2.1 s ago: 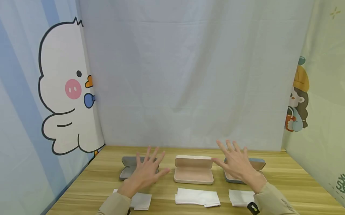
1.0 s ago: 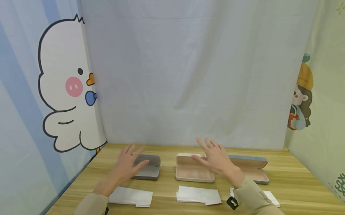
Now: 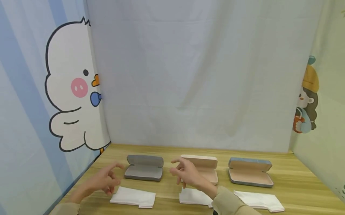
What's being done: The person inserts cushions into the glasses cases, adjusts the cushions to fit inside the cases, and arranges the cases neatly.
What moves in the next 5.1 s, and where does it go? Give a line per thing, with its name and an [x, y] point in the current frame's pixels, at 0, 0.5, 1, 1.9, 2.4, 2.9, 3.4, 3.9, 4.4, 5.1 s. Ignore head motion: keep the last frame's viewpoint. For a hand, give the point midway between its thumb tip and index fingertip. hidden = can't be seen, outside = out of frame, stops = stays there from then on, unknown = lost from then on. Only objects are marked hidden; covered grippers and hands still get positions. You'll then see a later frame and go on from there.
folded white tissue cushion: [134, 197] [134, 197] [134, 197] [134, 197] [135, 197] [136, 191] [137, 187] [139, 180] [140, 174] [144, 169]
left hand: [125, 171] [118, 188] [119, 190] [120, 191] [120, 192] [119, 188] [122, 183] [124, 178] [125, 171] [129, 166]
right hand: [168, 163] [156, 188] [151, 198] [151, 199] [150, 199] [151, 191] [152, 188] [153, 181] [153, 175] [155, 170]

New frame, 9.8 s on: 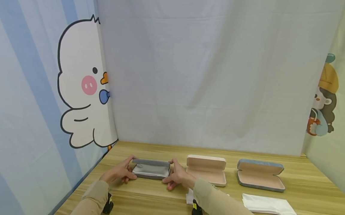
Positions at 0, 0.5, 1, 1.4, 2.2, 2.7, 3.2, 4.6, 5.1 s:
folded white tissue cushion: [190, 197] [190, 197] [190, 197] [190, 197] [190, 197] [190, 197] [208, 199] [207, 191] [205, 176]
left hand: [138, 165] [139, 164] [138, 165] [138, 164] [164, 166] [181, 181] [187, 188] [186, 184] [185, 172]
right hand: [164, 168] [163, 168] [163, 168] [166, 166] [185, 164] [207, 174] [222, 189] [218, 188] [217, 173]

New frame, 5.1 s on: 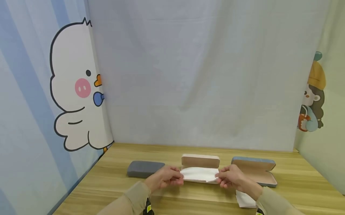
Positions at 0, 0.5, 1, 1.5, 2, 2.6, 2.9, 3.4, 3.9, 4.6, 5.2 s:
left hand: [180, 171] [182, 167] [181, 171] [181, 168] [182, 166] [182, 167] [182, 168] [183, 169] [183, 169] [184, 170] [226, 191]
right hand: [211, 171] [209, 168] [209, 170] [212, 169] [210, 168] [211, 171] [211, 170] [210, 170] [209, 170] [215, 166] [246, 171]

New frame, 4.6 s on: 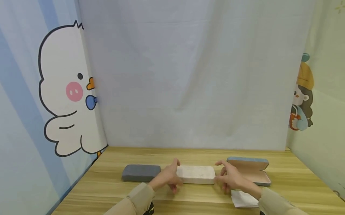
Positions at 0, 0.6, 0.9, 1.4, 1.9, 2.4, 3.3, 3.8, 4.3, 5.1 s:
folded white tissue cushion: [246, 199] [246, 199] [246, 199] [259, 202] [258, 201] [255, 191] [251, 171] [251, 175] stops
left hand: [180, 172] [221, 192] [227, 193] [230, 193] [233, 199] [231, 190] [229, 171] [226, 174] [222, 169] [228, 170]
right hand: [210, 167] [241, 171] [255, 181] unknown

